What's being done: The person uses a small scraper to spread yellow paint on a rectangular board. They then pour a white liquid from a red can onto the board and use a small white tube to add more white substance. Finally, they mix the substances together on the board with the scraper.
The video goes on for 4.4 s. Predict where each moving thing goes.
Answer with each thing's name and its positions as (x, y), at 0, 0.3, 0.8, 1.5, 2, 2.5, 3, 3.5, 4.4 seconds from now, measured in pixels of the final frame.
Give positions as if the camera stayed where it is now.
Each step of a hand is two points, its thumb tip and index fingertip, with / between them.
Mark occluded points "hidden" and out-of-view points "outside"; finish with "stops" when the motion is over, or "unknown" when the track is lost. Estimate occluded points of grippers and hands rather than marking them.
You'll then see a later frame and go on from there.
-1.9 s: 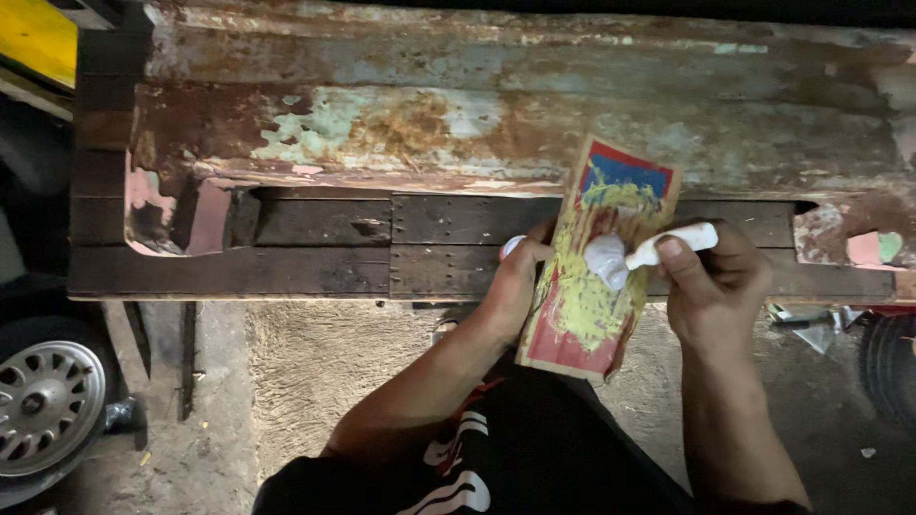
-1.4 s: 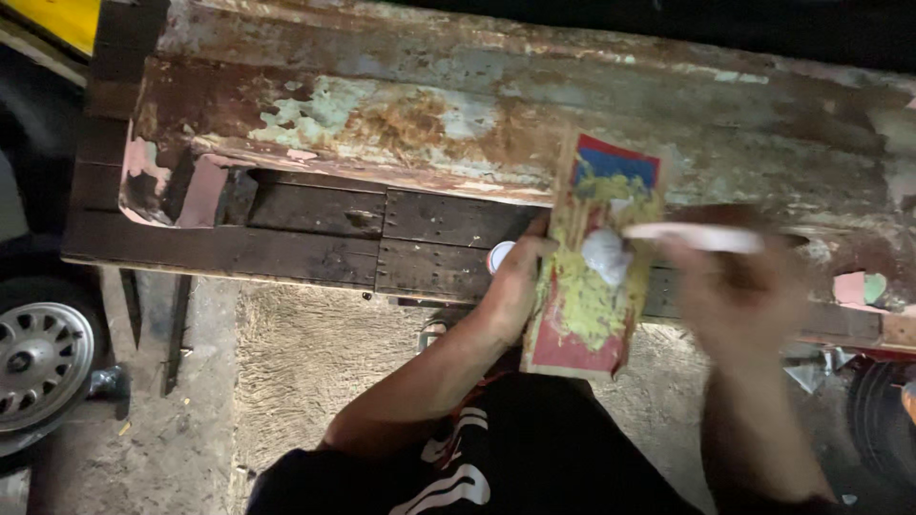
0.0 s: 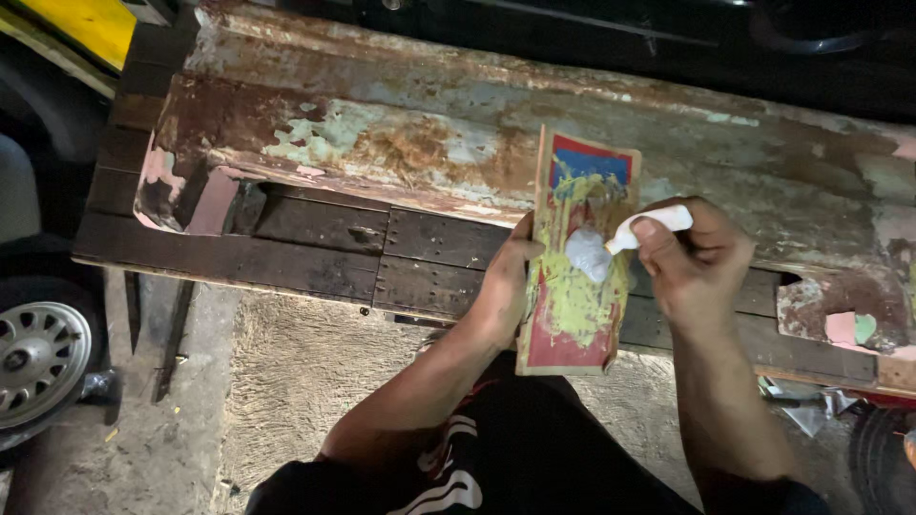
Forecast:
paint-smeared rectangular mixing board: (580, 253) (583, 248) (585, 244) (594, 251) (599, 254) (607, 253) (611, 248) (611, 245) (607, 241)
small white tube: (651, 226) (664, 205) (660, 230) (653, 248) (658, 246) (655, 254) (661, 248) (655, 248) (647, 244)
left hand: (538, 251)/(565, 208) (541, 240)/(569, 198) (544, 244)/(567, 200) (550, 247)/(581, 205) (561, 253)/(589, 209) (570, 252)/(596, 209) (574, 247)/(604, 205) (574, 244)/(603, 200) (572, 246)/(596, 201)
right hand: (644, 223)/(642, 224) (659, 207)/(657, 200) (663, 247)/(650, 206) (661, 275)/(660, 245) (675, 275)/(666, 246) (668, 276)/(662, 253) (667, 264)/(667, 254) (664, 266)/(667, 253) (658, 265)/(658, 245)

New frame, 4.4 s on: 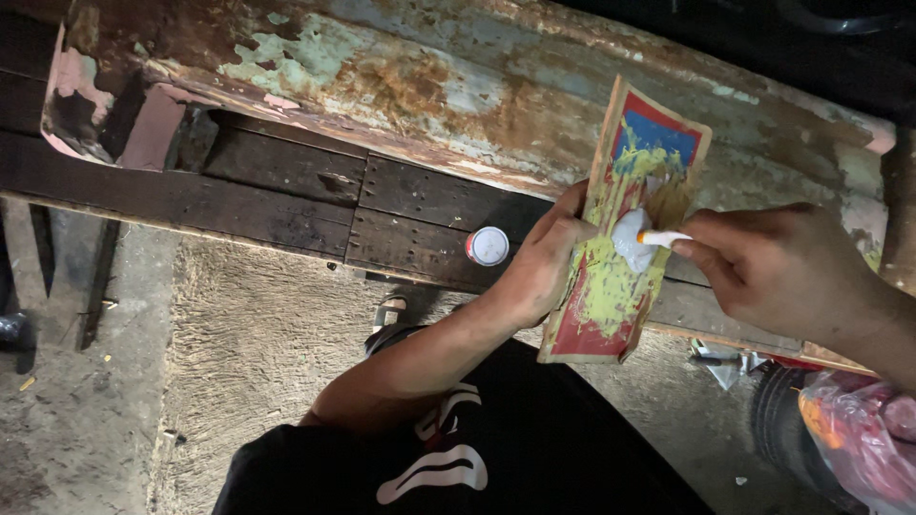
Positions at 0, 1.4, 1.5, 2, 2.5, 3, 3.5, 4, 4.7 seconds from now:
paint-smeared rectangular mixing board: (624, 229) (601, 221) (600, 221) (595, 221) (590, 222) (573, 217) (517, 209) (442, 211) (381, 247)
small white tube: (667, 237) (699, 223) (697, 217) (674, 209) (677, 209) (711, 201) (611, 217) (544, 235) (440, 269)
left hand: (590, 230)/(616, 185) (562, 224)/(593, 176) (560, 224)/(590, 173) (551, 230)/(585, 180) (544, 235)/(573, 178) (524, 229)/(557, 176) (470, 223)/(495, 173) (404, 230)/(430, 186) (361, 247)/(374, 229)
right hand: (675, 260)/(677, 240) (700, 247)/(702, 221) (698, 243)/(695, 211) (683, 226)/(677, 206) (683, 232)/(692, 209) (717, 219)/(716, 186) (633, 225)/(617, 206) (555, 245)/(553, 226) (438, 275)/(443, 268)

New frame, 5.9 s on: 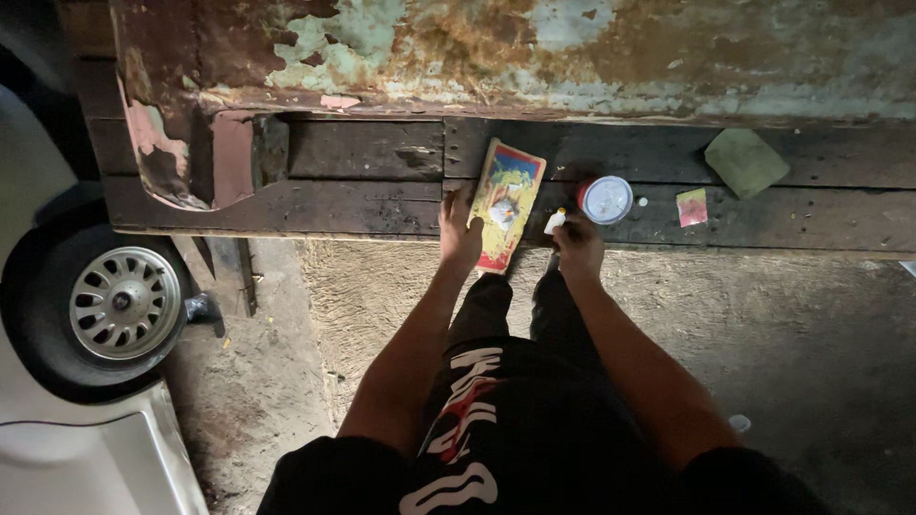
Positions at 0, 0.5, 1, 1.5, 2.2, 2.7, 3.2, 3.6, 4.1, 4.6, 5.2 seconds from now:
small white tube: (555, 220) (552, 227) (557, 228) (599, 232) (696, 257) (702, 262) (697, 257) (662, 244) (649, 218) stops
tiny white tube cap: (643, 202) (643, 202) (643, 201) (713, 249) outside hidden hidden hidden hidden hidden hidden
small red and yellow scraper: (691, 207) (691, 207) (691, 207) (691, 207) (691, 207) (691, 207) (691, 207) (691, 207) (661, 218) (670, 218) (661, 240)
left hand: (475, 218)/(467, 184) (555, 230)/(551, 213) (557, 231)/(553, 216) (595, 239)/(598, 220) (697, 260)/(698, 240) (706, 264)/(703, 246) (702, 258)/(699, 241) (670, 241)/(659, 230) (612, 226)/(606, 218) (484, 244)/(467, 229) (458, 247)/(431, 226)
right hand: (554, 225)/(562, 216) (555, 233)/(554, 231) (629, 208)/(636, 196) (645, 242)/(644, 222) (732, 261)/(734, 237) (708, 245)/(708, 237) (720, 255)/(715, 235) (715, 226)/(711, 204) (663, 230)/(681, 224) (666, 218)/(685, 212) (666, 253)/(681, 235)

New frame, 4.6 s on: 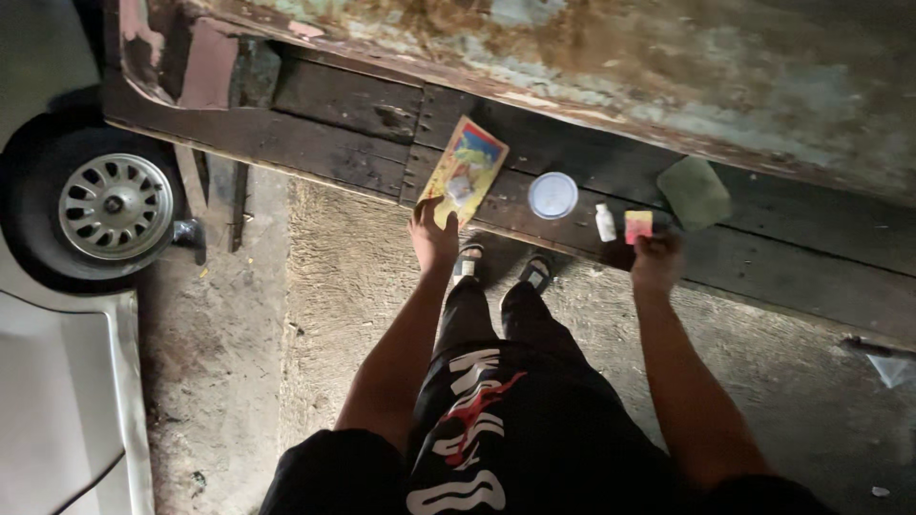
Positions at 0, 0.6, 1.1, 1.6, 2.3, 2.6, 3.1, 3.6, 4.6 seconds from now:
paint-smeared rectangular mixing board: (462, 177) (467, 180) (469, 214) (533, 226) (709, 282) (753, 278) (780, 274) (773, 274) (789, 296)
small red and yellow scraper: (638, 226) (611, 237) (543, 245) (537, 258) (760, 315) (807, 316) (898, 298) (811, 320) (843, 283)
left hand: (453, 214)/(439, 196) (431, 214)/(410, 188) (440, 242)/(463, 216) (477, 273)/(502, 231) (667, 263)/(702, 243) (717, 262)/(744, 238) (732, 274)/(747, 269) (729, 264)/(753, 265) (735, 270)/(826, 301)
right hand: (634, 226)/(654, 224) (612, 251)/(631, 237) (550, 256)/(550, 248) (540, 272)/(541, 261) (775, 350)/(770, 334) (828, 365)/(835, 352) outside (833, 365)/(826, 340) (869, 308)/(888, 292)

